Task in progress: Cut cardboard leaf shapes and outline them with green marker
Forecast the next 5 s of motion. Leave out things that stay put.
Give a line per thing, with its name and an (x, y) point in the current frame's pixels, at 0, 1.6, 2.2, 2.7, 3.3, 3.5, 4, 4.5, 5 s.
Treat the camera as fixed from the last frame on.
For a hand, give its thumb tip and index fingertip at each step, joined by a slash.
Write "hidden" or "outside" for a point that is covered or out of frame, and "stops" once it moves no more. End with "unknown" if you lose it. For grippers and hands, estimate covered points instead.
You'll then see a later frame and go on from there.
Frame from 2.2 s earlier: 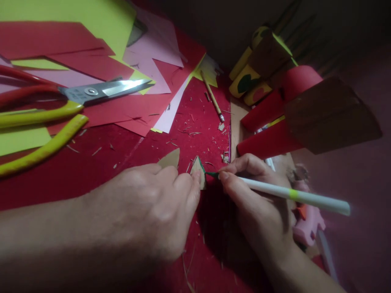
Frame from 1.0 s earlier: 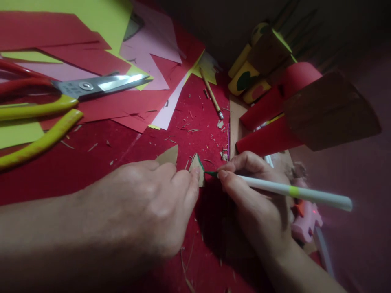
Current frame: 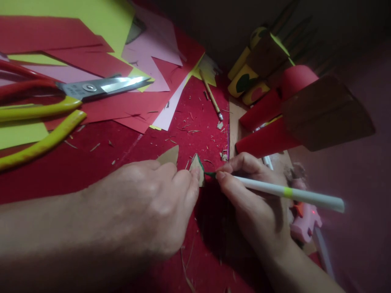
left hand: (177, 192)/(206, 178) (182, 188)/(202, 176) (177, 192)/(205, 177) (178, 190)/(200, 178) (180, 190)/(203, 177) (181, 191)/(203, 176) (177, 189)/(202, 177) (179, 190)/(195, 180) (177, 192)/(194, 182)

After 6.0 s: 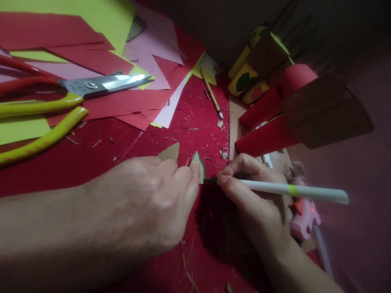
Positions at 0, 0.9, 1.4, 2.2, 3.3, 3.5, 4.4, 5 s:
left hand: (177, 190)/(191, 182) (172, 184)/(204, 169) (175, 183)/(192, 179) (172, 184)/(194, 178) (180, 188)/(188, 185) (181, 186)/(195, 179) (180, 186)/(195, 180) (180, 186)/(192, 183)
right hand: (222, 181)/(227, 189) (220, 181)/(226, 189) (221, 180)/(225, 188) (220, 183)/(226, 191) (220, 179)/(225, 189) (220, 183)/(225, 192) (219, 173)/(223, 180) (217, 172)/(223, 179)

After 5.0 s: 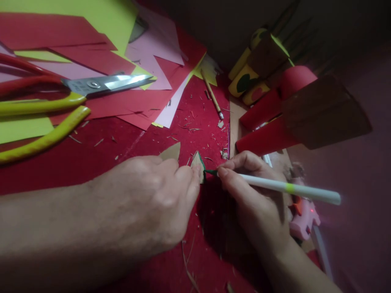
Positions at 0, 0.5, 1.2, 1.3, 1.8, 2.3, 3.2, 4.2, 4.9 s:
white marker with green tip: (273, 185) (272, 185) (272, 185) (273, 186) (275, 187) (275, 188) (276, 189) (273, 181) (259, 182)
left hand: (181, 185)/(192, 183) (180, 184)/(196, 181) (179, 187)/(194, 182) (181, 186)/(193, 184) (183, 186)/(194, 181) (178, 185)/(199, 175) (181, 187)/(198, 176) (174, 182)/(202, 169) (176, 183)/(197, 176)
right hand: (218, 172)/(224, 179) (218, 172)/(224, 180) (218, 173)/(222, 180) (219, 174)/(224, 182) (220, 178)/(224, 187) (219, 178)/(224, 188) (219, 180)/(223, 188) (221, 165)/(230, 166) (216, 167)/(222, 175)

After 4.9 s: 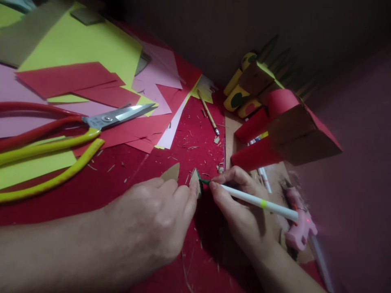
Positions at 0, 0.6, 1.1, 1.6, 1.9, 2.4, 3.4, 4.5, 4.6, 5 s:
white marker with green tip: (249, 199) (259, 201) (253, 200) (256, 200) (253, 199) (250, 196) (246, 190) (248, 192) stops

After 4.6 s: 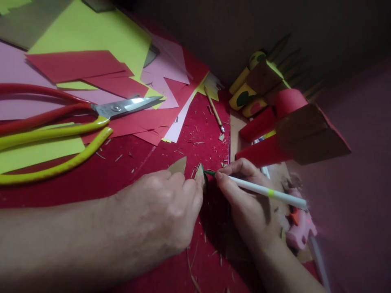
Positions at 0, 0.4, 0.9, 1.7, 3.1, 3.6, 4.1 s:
white marker with green tip: (255, 188) (257, 188) (249, 185) (248, 184) (260, 188) (255, 187) (269, 192)
left hand: (183, 198)/(200, 182) (181, 196)/(199, 180) (182, 199)/(189, 199) (183, 202)/(191, 196) (184, 197)/(199, 183) (184, 197)/(200, 183) (179, 196)/(204, 179)
right hand: (218, 178)/(223, 184) (218, 178)/(223, 183) (211, 169)/(216, 175) (211, 169)/(215, 176) (220, 177)/(227, 183) (217, 177)/(224, 183) (229, 168)/(233, 171)

